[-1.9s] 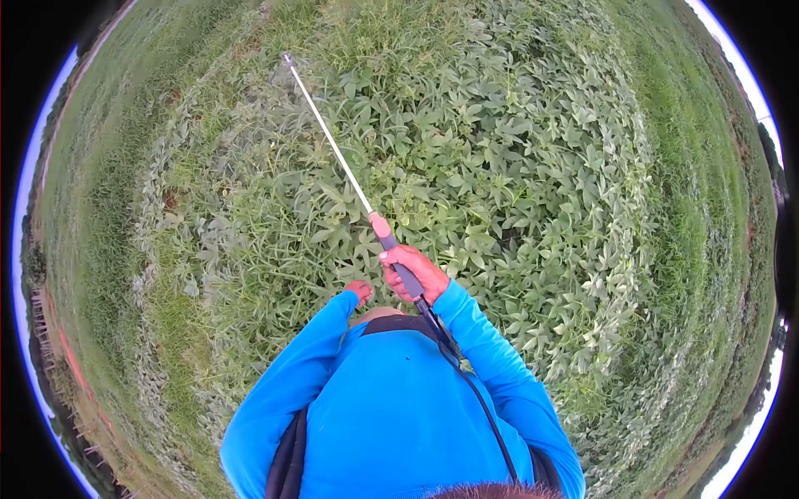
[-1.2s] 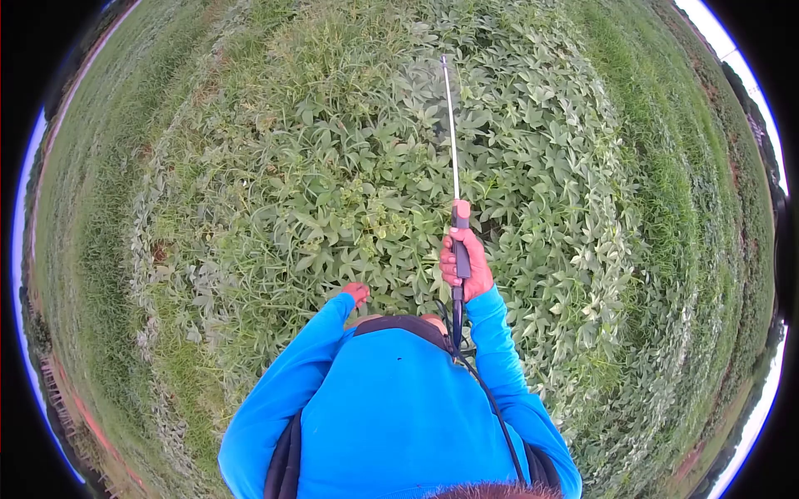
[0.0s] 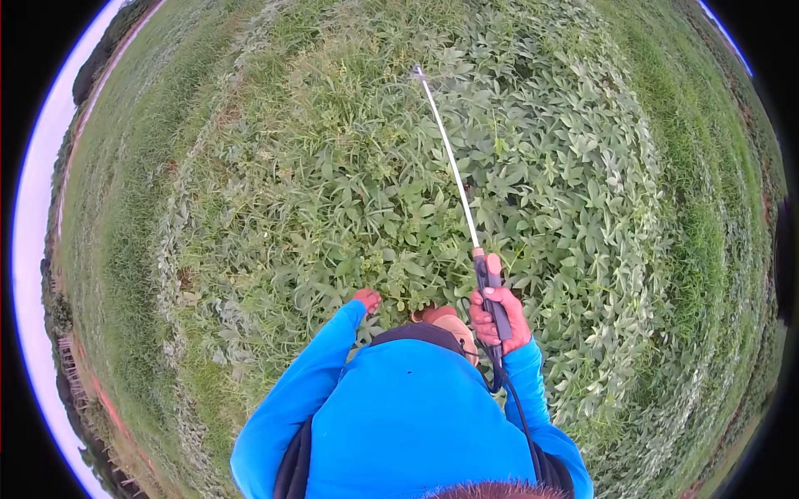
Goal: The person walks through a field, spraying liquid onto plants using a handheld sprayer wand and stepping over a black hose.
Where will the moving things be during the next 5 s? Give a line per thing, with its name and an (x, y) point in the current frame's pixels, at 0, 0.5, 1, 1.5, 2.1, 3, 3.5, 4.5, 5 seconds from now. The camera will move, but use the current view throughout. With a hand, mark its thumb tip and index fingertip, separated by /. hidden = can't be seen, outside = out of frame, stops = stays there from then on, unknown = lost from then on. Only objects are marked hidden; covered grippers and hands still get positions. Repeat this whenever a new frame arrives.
metal sprayer wand with grey and orange handle: (477, 248) (389, 196) (400, 161) (459, 165) (541, 166) (480, 59) (437, 19) (534, 50) (561, 62)
left hand: (379, 294)/(380, 300) (391, 266)/(389, 269) (381, 260)/(380, 265) (372, 239)/(373, 247) (409, 212)/(410, 218) (440, 150)/(439, 155) (437, 153)/(436, 158) (450, 136)/(450, 142) (452, 132)/(452, 137)
right hand: (489, 289)/(484, 303) (418, 228)/(424, 242) (411, 196)/(416, 207) (467, 199)/(471, 212) (538, 194)/(535, 207) (499, 72)/(505, 81) (455, 29)/(462, 39) (542, 61)/(539, 69) (570, 74)/(564, 78)

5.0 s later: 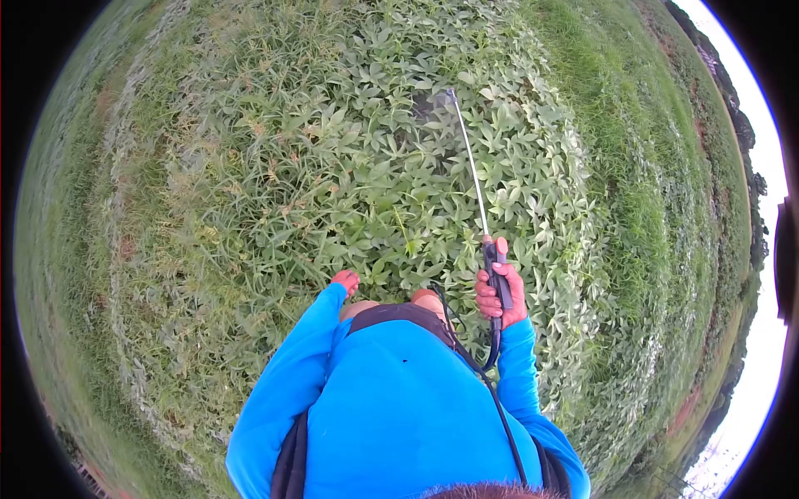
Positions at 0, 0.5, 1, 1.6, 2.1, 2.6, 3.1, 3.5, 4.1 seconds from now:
metal sprayer wand with grey and orange handle: (487, 238) (526, 259) (411, 170) (273, 149) (353, 119) (423, 125) (459, 103) (487, 56) (439, 36)
left hand: (358, 277)/(359, 281) (355, 279)/(357, 285) (338, 273)/(339, 280) (305, 277)/(309, 284) (314, 281)/(315, 287) (332, 269)/(333, 276) (334, 252)/(336, 260) (325, 215)/(326, 223) (321, 153)/(322, 161)
right hand: (499, 264)/(489, 279) (517, 283)/(510, 297) (425, 197)/(428, 211) (291, 168)/(301, 182) (353, 141)/(357, 157) (421, 144)/(418, 160) (453, 120)/(450, 134) (480, 65)/(474, 78) (447, 47)/(441, 56)

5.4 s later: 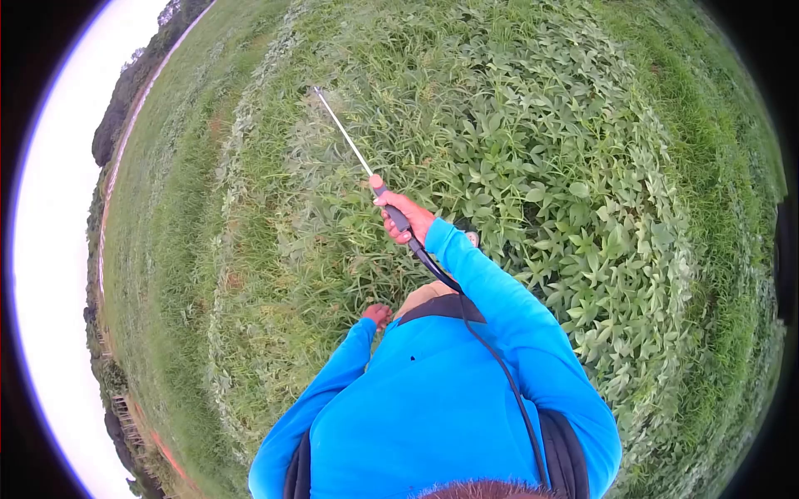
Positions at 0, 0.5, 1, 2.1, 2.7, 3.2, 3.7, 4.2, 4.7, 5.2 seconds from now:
metal sprayer wand with grey and orange handle: (373, 178) (455, 176) (538, 156) (535, 92) (441, 63) (429, 37) (522, 50) (530, 33) (423, 10) (376, 1)
left hand: (388, 305)/(390, 311) (411, 282)/(411, 287) (430, 248)/(427, 253) (465, 205)/(466, 214) (457, 222)/(458, 228) (436, 189)/(439, 196) (472, 193)/(474, 202) (467, 176)/(470, 184) (443, 162)/(446, 167) (427, 157)/(431, 163)
right hand: (380, 200)/(388, 213) (463, 199)/(466, 216) (536, 183)/(536, 196) (550, 107)/(553, 119) (457, 73)/(465, 84) (436, 47)/(443, 57) (526, 61)/(530, 74) (532, 40)/(533, 51) (437, 13)/(438, 20) (388, 0)/(391, 7)

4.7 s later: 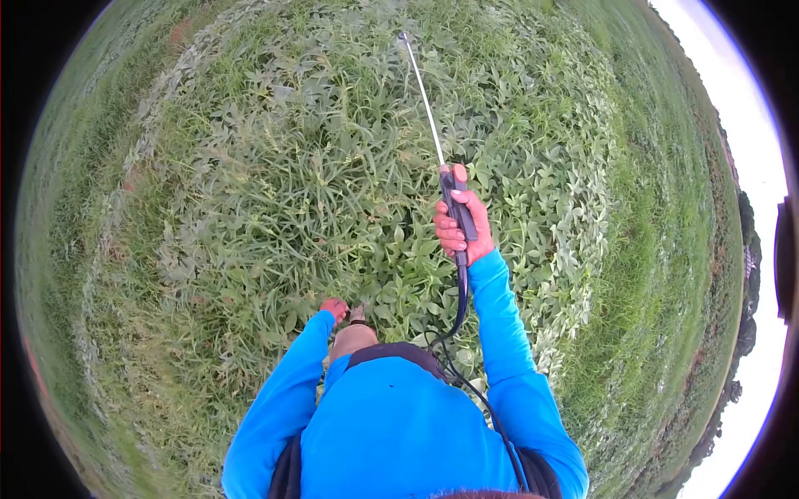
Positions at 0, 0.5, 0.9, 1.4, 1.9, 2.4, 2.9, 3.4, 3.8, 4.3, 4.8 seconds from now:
metal sprayer wand with grey and orange handle: (444, 168) (391, 88) (462, 119) (505, 168) (560, 198) (572, 153) (551, 110) (543, 93) (568, 119) (601, 156) (597, 121)
left hand: (346, 305)/(347, 309) (332, 290)/(334, 296) (333, 284)/(334, 289) (347, 274)/(348, 279) (378, 258)/(377, 263) (422, 205)/(418, 213) (399, 197)/(391, 201) (411, 185)/(407, 192) (424, 179)/(422, 186) (436, 182)/(433, 190) (431, 171)/(429, 179)
right hand: (459, 193)/(450, 211) (411, 104)/(403, 124) (478, 135)/(466, 151) (516, 186)/(507, 201) (558, 210)/(547, 220) (569, 163)/(561, 173) (557, 128)/(546, 137) (546, 109)/(533, 117) (568, 131)/(559, 140) (597, 164)/(591, 171) (598, 128)/(593, 133)

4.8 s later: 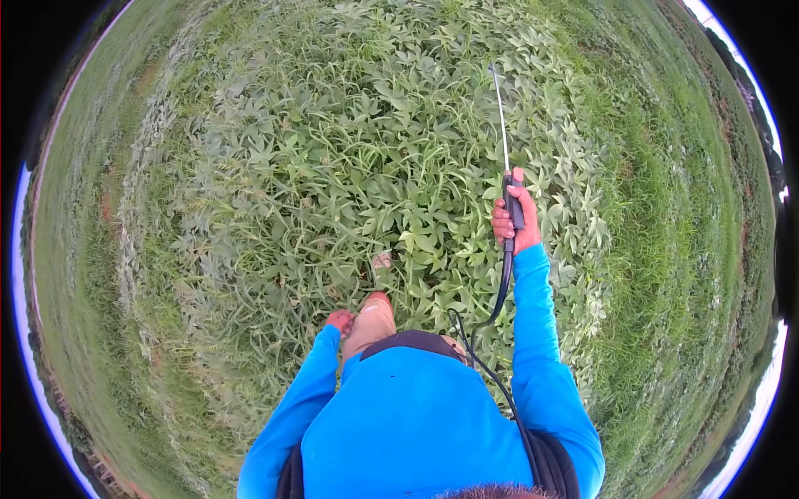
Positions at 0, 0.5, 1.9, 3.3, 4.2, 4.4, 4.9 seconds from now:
metal sprayer wand with grey and orange handle: (508, 173) (363, 106) (434, 70) outside outside outside (488, 5)
left hand: (349, 312)/(352, 318) (335, 263)/(339, 268) (334, 230)/(337, 235) (350, 146)/(352, 154) (338, 115)/(342, 122) (348, 113)/(351, 120) (373, 122)/(375, 129)
right hand: (513, 187)/(506, 204) (388, 115)/(382, 135) (443, 87)/(442, 101) (423, 7)/(426, 19) outside outside (500, 11)/(500, 20)

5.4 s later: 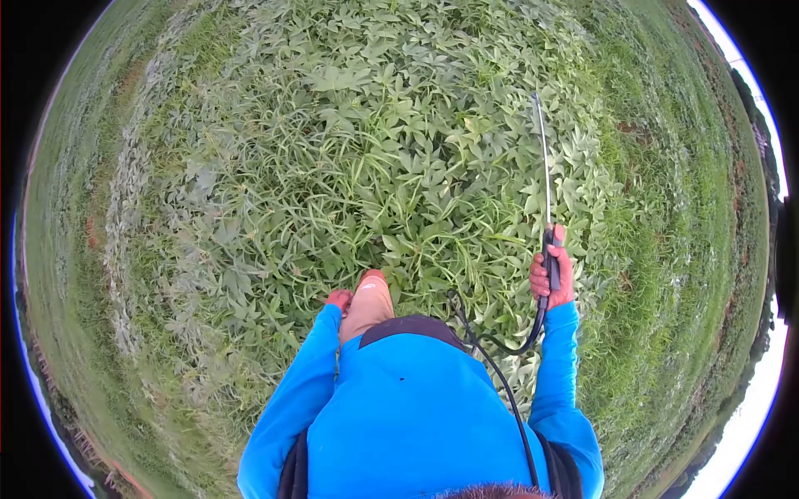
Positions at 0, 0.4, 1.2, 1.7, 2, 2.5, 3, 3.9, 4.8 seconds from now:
metal sprayer wand with grey and orange handle: (549, 228) (435, 130) (358, 36) (464, 81) (496, 89) (477, 49) outside outside (490, 3)
left hand: (349, 293)/(352, 298) (331, 251)/(335, 256) (325, 211)/(328, 215) (320, 200)/(322, 206) (326, 186)/(329, 193) (317, 125)/(319, 132) (318, 105)/(318, 113) (303, 71)/(303, 78) (361, 51)/(362, 56)
right hand: (552, 247)/(542, 260) (458, 153)/(452, 171) (383, 45)/(382, 63) (484, 93)/(481, 111) (505, 105)/(502, 120) (478, 60)/(475, 69) (405, 7)/(405, 17) (470, 1)/(468, 11) (483, 8)/(482, 17)

